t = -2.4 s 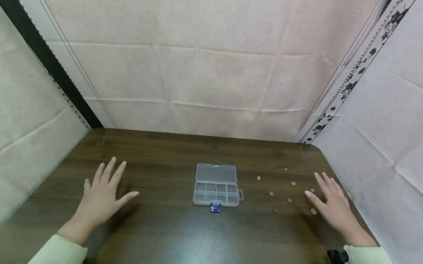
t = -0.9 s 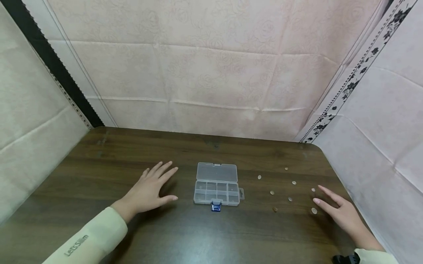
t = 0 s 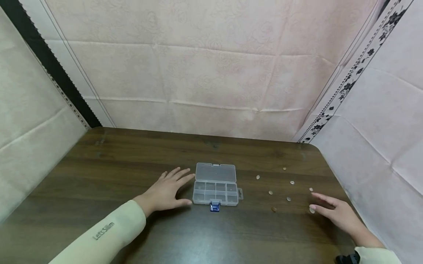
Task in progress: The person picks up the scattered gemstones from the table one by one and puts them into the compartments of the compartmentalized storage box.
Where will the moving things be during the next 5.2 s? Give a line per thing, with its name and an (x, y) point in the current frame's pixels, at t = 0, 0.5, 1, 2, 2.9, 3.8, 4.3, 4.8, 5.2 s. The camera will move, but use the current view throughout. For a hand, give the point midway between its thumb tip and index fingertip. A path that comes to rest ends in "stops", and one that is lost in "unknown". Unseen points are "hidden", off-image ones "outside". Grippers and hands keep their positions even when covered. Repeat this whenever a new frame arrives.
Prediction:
pale round gemstone: (312, 210) (312, 210) (312, 210) (312, 209) (304, 202) hidden hidden hidden hidden
right hand: (310, 199) (307, 205) (307, 209) (307, 212) (300, 204) (273, 190) (258, 185) (245, 183) (238, 184)

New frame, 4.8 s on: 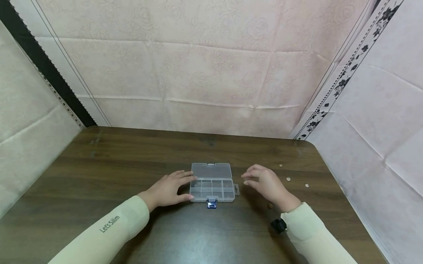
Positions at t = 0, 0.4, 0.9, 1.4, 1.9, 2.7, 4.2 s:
right hand: (241, 181) (235, 182) (230, 184) (227, 184) (225, 182) (232, 178) (269, 187)

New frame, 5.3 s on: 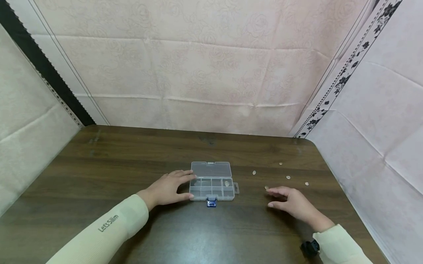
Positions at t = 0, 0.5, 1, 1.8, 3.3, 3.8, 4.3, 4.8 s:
right hand: (265, 197) (265, 202) (265, 204) (265, 203) (249, 184) (238, 180) (227, 181) (219, 182)

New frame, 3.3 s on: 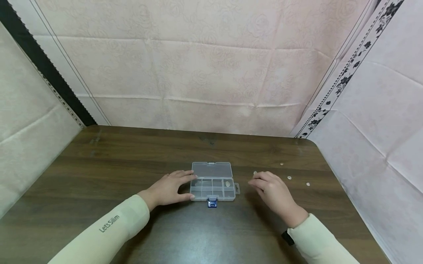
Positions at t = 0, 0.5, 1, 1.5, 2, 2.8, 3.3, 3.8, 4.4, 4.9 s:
right hand: (250, 185) (239, 181) (228, 182) (220, 182) (216, 183) (213, 178) (225, 179) (240, 178) (259, 178) (268, 178)

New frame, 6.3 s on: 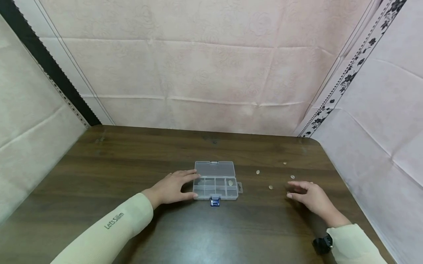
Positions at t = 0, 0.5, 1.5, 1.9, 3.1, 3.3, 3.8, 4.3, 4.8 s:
right hand: (285, 189) (286, 192) (285, 192) (285, 191) (271, 177) (266, 175) (252, 171) (239, 171) (228, 172)

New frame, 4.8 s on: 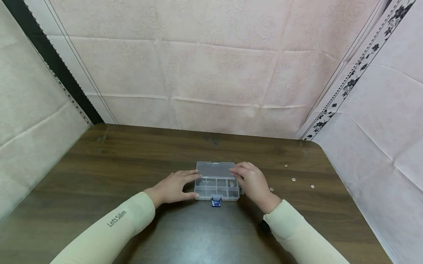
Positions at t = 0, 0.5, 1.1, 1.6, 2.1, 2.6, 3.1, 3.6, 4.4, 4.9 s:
right hand: (230, 173) (219, 176) (211, 180) (209, 182) (207, 175) (214, 176) (227, 176) (240, 173) (260, 174) (268, 177)

